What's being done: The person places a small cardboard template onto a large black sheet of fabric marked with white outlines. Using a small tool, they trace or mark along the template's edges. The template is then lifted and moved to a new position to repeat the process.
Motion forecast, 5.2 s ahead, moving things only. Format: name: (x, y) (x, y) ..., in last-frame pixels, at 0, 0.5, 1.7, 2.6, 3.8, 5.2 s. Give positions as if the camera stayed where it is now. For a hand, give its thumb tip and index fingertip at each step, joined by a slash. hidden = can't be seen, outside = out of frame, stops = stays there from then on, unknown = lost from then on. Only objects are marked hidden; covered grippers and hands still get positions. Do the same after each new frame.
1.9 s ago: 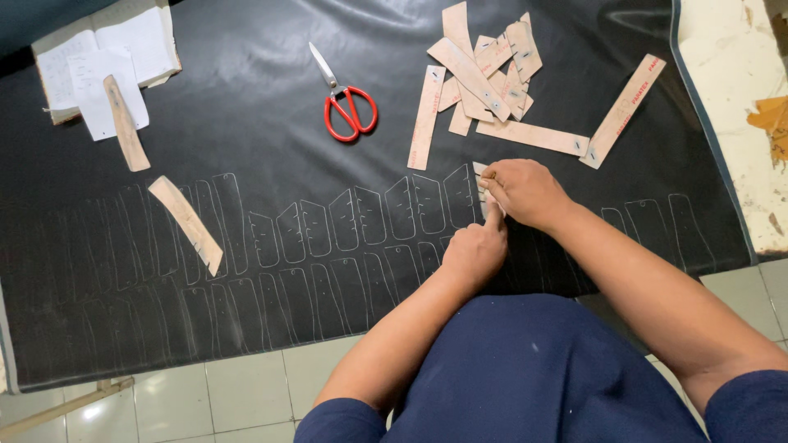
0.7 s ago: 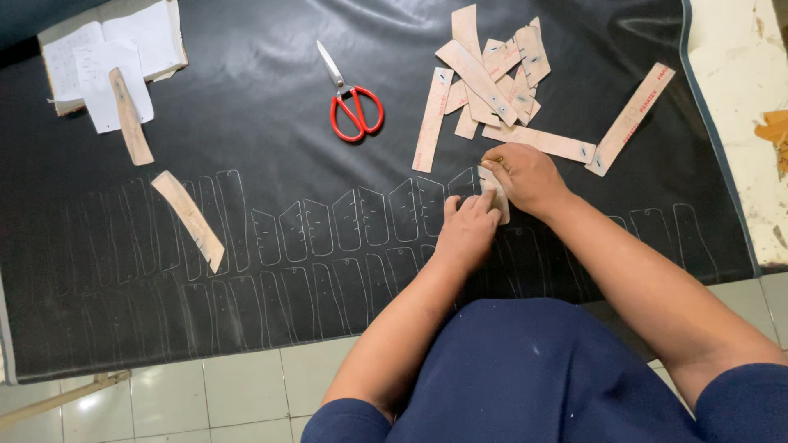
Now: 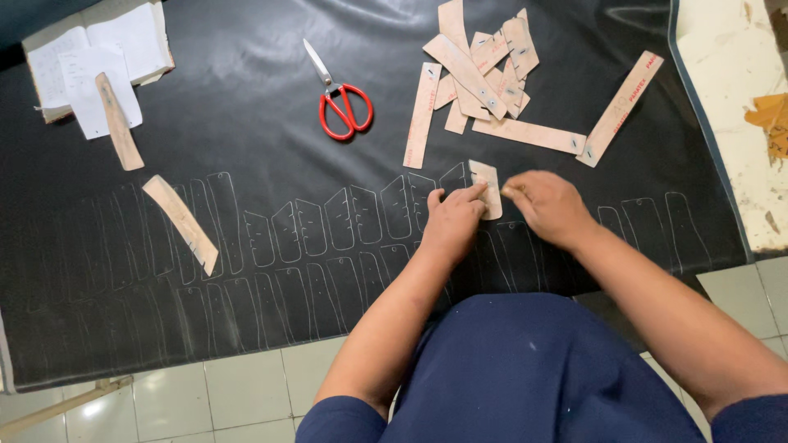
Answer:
small notched cardboard template: (486, 190) (488, 189) (487, 190) (518, 180) stops
small thin marking tool: (508, 192) (496, 224) (515, 185) hidden hidden (537, 154)
left hand: (475, 214)/(481, 214) (479, 214)/(483, 218) (478, 222)/(486, 214) (511, 211)/(507, 182) (511, 209)/(506, 181) (522, 216)/(518, 187)
right hand: (507, 192)/(509, 188) (495, 226)/(495, 219) (516, 188)/(510, 189) (528, 194)/(535, 186) (535, 198)/(532, 177) (541, 163)/(537, 159)

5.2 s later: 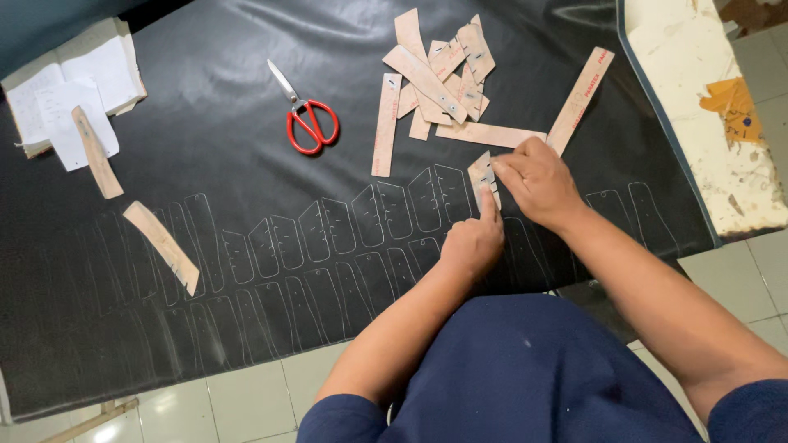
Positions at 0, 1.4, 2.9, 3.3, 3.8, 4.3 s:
small thin marking tool: (497, 162) (498, 131) (505, 182) (514, 207) (488, 203) (504, 174)
left hand: (493, 221)/(487, 193) (494, 214)/(492, 198) (467, 205)/(488, 198) (466, 205)/(493, 201) (466, 205)/(486, 203) (483, 224)/(485, 203)
right hand: (501, 172)/(498, 167) (494, 131)/(497, 128) (511, 182)/(512, 177) (514, 212)/(515, 205) (490, 208)/(489, 200) (509, 175)/(509, 170)

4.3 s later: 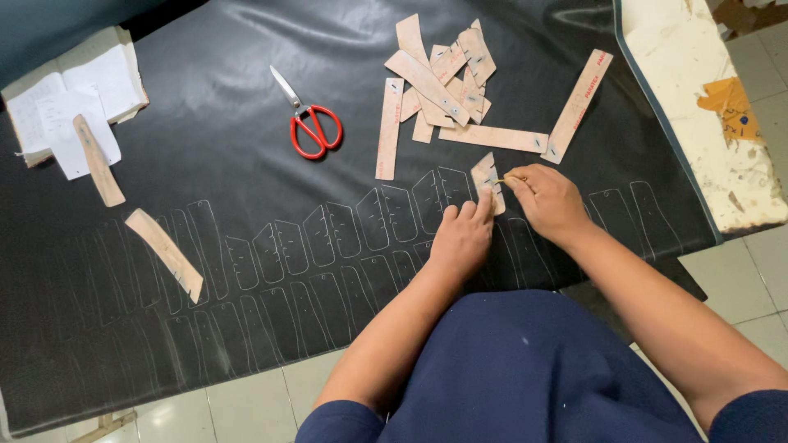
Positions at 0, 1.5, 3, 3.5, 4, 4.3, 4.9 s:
small notched cardboard template: (488, 183) (473, 133) (473, 133) (473, 133) (473, 133) (473, 133) (467, 129)
left hand: (486, 228)/(487, 208) (279, 248)/(258, 229) (317, 216)/(301, 190) (372, 198)/(357, 167) (394, 178)/(376, 162) (443, 173)/(430, 142) (440, 174)/(428, 142)
right hand: (511, 180)/(511, 176) (529, 160)/(536, 157) (516, 136)/(524, 133) (509, 131)/(516, 125) (513, 134)/(516, 118) (513, 137)/(516, 118) (468, 139)/(477, 95)

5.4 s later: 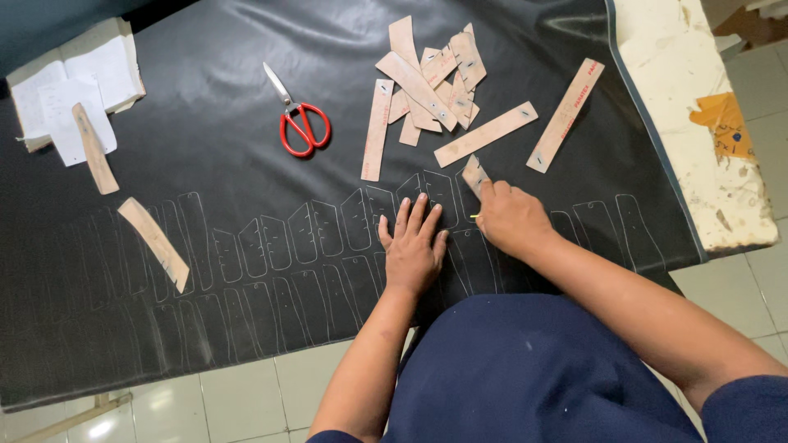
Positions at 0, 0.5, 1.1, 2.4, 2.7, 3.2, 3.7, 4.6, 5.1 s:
small notched cardboard template: (477, 180) (501, 185) (505, 186) (509, 183) (504, 184) (502, 184) (503, 182) (504, 172) (510, 179)
small thin marking tool: (475, 217) (504, 205) (538, 192) (535, 175) (521, 164) (505, 187) (508, 172) (500, 145) (530, 154)
left hand: (444, 233)/(437, 206) (483, 219)/(477, 197) (501, 213)/(494, 185) (510, 217)/(512, 206) (519, 231)/(509, 197) (519, 233)/(503, 199) (524, 220)/(508, 185) (514, 216)/(519, 199) (506, 209)/(516, 199)
right hand: (480, 214)/(487, 188) (520, 196)/(523, 183) (528, 201)/(521, 176) (530, 186)/(526, 171) (516, 172)/(517, 171) (503, 187)/(506, 184) (506, 176)/(510, 177) (496, 146)/(500, 143) (529, 153)/(532, 152)

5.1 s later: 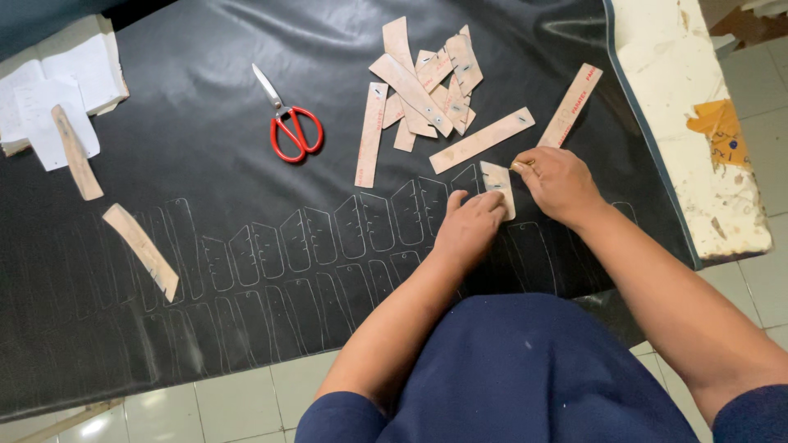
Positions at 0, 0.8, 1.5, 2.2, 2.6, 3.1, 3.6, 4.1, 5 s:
small notched cardboard template: (499, 190) (499, 190) (501, 191) (496, 189) (505, 188) (537, 189) (537, 181) stops
small thin marking tool: (517, 166) (510, 227) (513, 186) (532, 120) hidden hidden hidden hidden (563, 193)
left hand: (494, 220)/(504, 211) (490, 216)/(492, 216) (492, 217)/(496, 216) (493, 213)/(497, 206) (492, 190)/(484, 184) (528, 212)/(523, 186) (528, 208)/(521, 178) (530, 208)/(522, 180) (524, 215)/(532, 203)
right hand: (517, 165)/(519, 164) (506, 231)/(507, 222) (515, 189)/(514, 184) (529, 132)/(533, 123) (508, 216)/(512, 191) (549, 195)/(553, 192) (553, 195)/(549, 182) stops

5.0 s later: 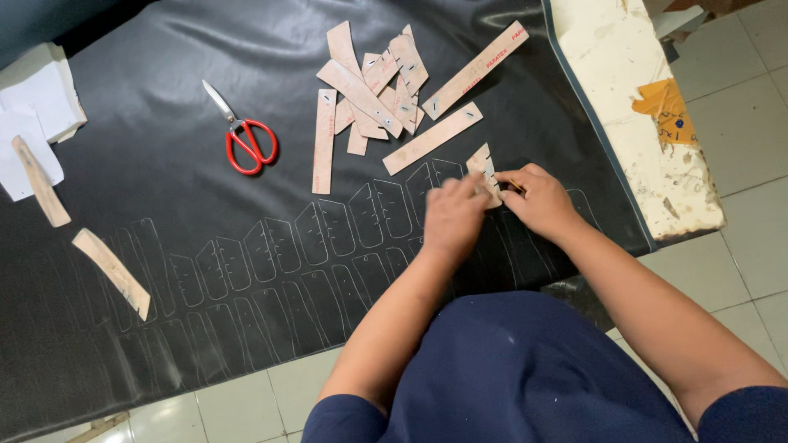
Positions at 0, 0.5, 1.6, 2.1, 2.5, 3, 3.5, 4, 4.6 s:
small thin marking tool: (512, 187) (473, 184) (494, 132) (497, 149) (496, 168) (503, 178) (507, 200) (487, 197) (495, 162)
left hand: (477, 211)/(484, 199) (493, 225)/(477, 190) (487, 214)/(489, 200) (481, 212)/(486, 201) (479, 211)/(487, 204) (473, 206)/(488, 195) (460, 204)/(488, 192) stops
right hand: (502, 193)/(498, 176) (473, 184)/(474, 179) (487, 134)/(490, 133) (493, 147)/(495, 146) (497, 168)/(497, 167) (503, 179)/(502, 175) (505, 205)/(506, 200) (486, 200)/(487, 194) (495, 162)/(492, 159)

